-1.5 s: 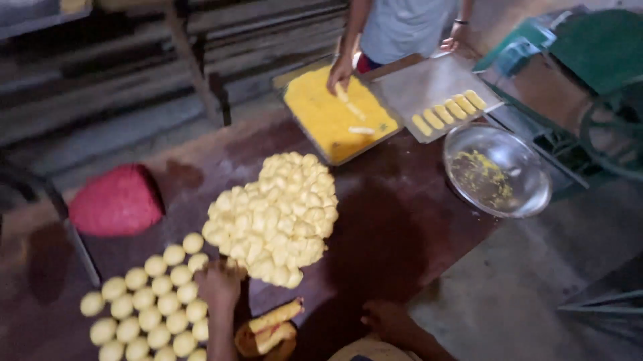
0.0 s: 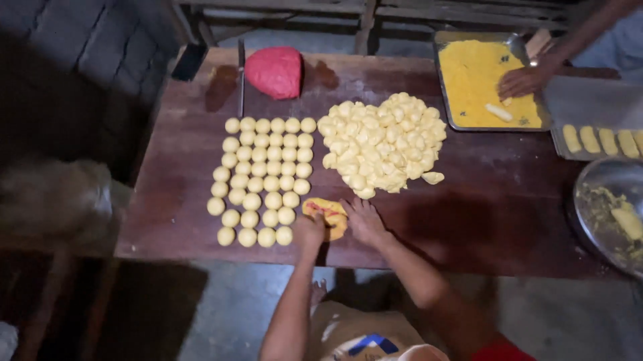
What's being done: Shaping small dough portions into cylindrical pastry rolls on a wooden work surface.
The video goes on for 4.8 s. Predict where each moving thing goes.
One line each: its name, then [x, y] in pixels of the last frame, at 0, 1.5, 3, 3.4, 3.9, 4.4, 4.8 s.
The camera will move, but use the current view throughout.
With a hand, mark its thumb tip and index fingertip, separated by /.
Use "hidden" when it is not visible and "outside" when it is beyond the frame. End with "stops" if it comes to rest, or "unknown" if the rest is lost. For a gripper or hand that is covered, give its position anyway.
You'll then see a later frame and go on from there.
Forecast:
orange and red filling rope: [327, 217] [376, 231] [374, 208] stops
pale dough portion: hidden hidden [439, 241] [383, 257] [390, 233] [479, 238] [463, 226]
left hand: [319, 213]/[313, 222] [385, 244]/[370, 221] [428, 231]/[427, 243] [378, 251]/[379, 258] [392, 231]/[387, 232] [478, 236]/[475, 232] [459, 229]/[451, 219]
right hand: [348, 222]/[340, 200] [407, 255]/[414, 226] [444, 231]/[439, 231] [437, 233]/[436, 220] [453, 235]/[454, 235] [496, 249]/[497, 238] [471, 227]/[471, 228]

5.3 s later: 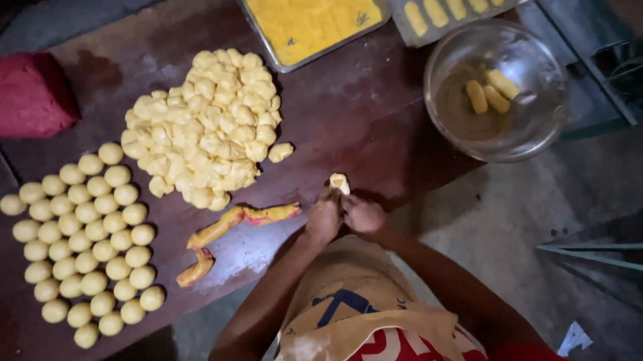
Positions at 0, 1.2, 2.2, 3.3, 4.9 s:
pale dough portion: [340, 185] [337, 191] [340, 195] [347, 212] [355, 154]
left hand: [338, 209]/[339, 193] [333, 189]/[329, 183] [334, 202]/[331, 185] [339, 222]/[332, 193] unknown
right hand: [344, 213]/[343, 202] [342, 187]/[346, 182] [342, 199]/[342, 182] [335, 227]/[335, 190] [354, 148]/[348, 151]

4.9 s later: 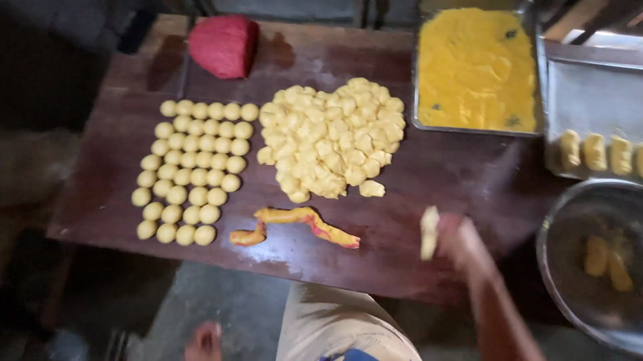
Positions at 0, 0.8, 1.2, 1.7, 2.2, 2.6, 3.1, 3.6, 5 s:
pale dough portion: [429, 233] [485, 80] [485, 80] [485, 80] [485, 80] [485, 80] [485, 80] [485, 80] hidden
pale dough portion: hidden hidden [271, 131] [372, 237] [360, 237] [306, 237] [252, 217] [336, 237] [386, 239]
right hand: [438, 230]/[431, 229] [367, 247]/[375, 242] [345, 242]/[349, 234] [379, 239]/[376, 231] [383, 233]/[368, 220] [314, 233]/[310, 232] [334, 235]/[343, 223] [356, 256]/[358, 253] [376, 271]/[381, 257]

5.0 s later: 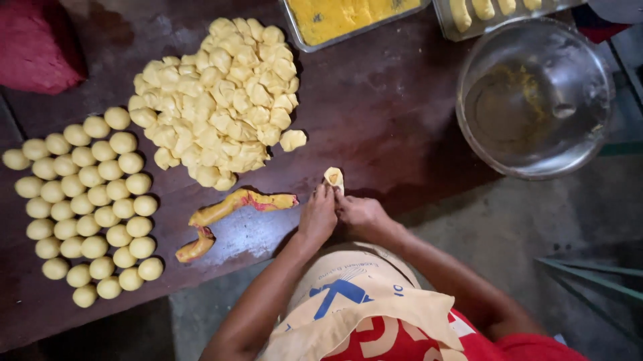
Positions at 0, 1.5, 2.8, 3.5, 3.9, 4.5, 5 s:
pale dough portion: [334, 179] [336, 187] [341, 196] [348, 209] [340, 218] [330, 208] [357, 4]
left hand: [332, 202]/[332, 187] [332, 192]/[327, 186] [331, 207]/[332, 192] [330, 216]/[332, 193] [272, 245]/[258, 212] [251, 286]/[239, 273] [289, 267]/[276, 252]
right hand: [338, 213]/[337, 198] [342, 188]/[345, 178] [336, 207]/[343, 188] [335, 216]/[340, 197] [299, 236]/[311, 202] [315, 215]/[321, 190] [432, 95]/[415, 89]

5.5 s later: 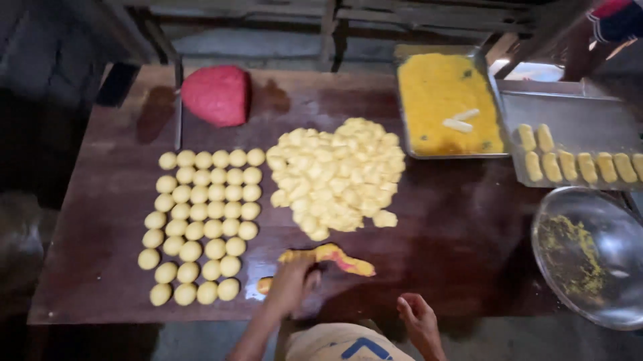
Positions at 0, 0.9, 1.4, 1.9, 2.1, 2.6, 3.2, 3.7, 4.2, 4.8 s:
pale dough portion: hidden [266, 177] [390, 291] [353, 322] [321, 305] [291, 288] [421, 287] [406, 263] [405, 267] [405, 271]
left hand: [316, 274]/[313, 267] [272, 180]/[262, 169] [378, 281]/[381, 283] [351, 318]/[353, 317] [309, 299]/[309, 318] [289, 282]/[292, 286] [420, 281]/[419, 279] [403, 270]/[394, 266] [398, 282]/[402, 269] [421, 321]/[413, 296]
right hand: [400, 298]/[400, 296] [343, 292]/[349, 286] [406, 293]/[391, 286] [398, 311]/[394, 303] [363, 280]/[366, 262] [372, 282]/[371, 278] [439, 296]/[438, 280] [411, 269]/[415, 271] [407, 300]/[406, 274] [382, 237]/[404, 217]

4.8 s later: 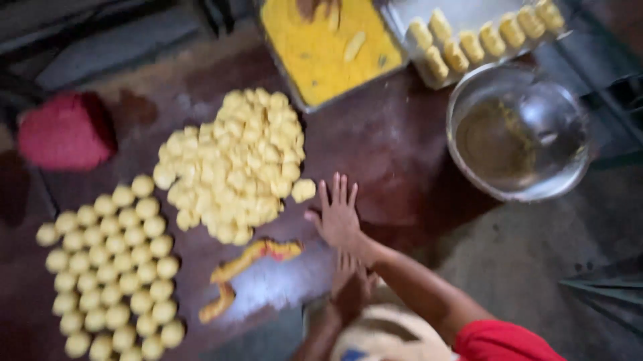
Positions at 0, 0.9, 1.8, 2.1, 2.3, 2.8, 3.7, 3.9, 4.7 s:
pale dough portion: [346, 232] [348, 238] [348, 234] [349, 233] [349, 239] [352, 240] [355, 251] [346, 259] [340, 271]
left hand: [378, 272]/[362, 251] [340, 228]/[337, 221] [345, 237]/[336, 227] [344, 240]/[339, 228] [344, 245]/[342, 231] [348, 253]/[345, 238] [348, 260]/[343, 236] [334, 286]/[320, 262] [278, 309]/[267, 298]
right hand: [305, 211]/[322, 180] [346, 226]/[345, 220] [352, 233]/[353, 220] [353, 235]/[354, 217] [354, 242]/[356, 230] [354, 248]/[355, 229] [353, 254]/[347, 226] [345, 284]/[344, 243] [338, 278]/[346, 263]

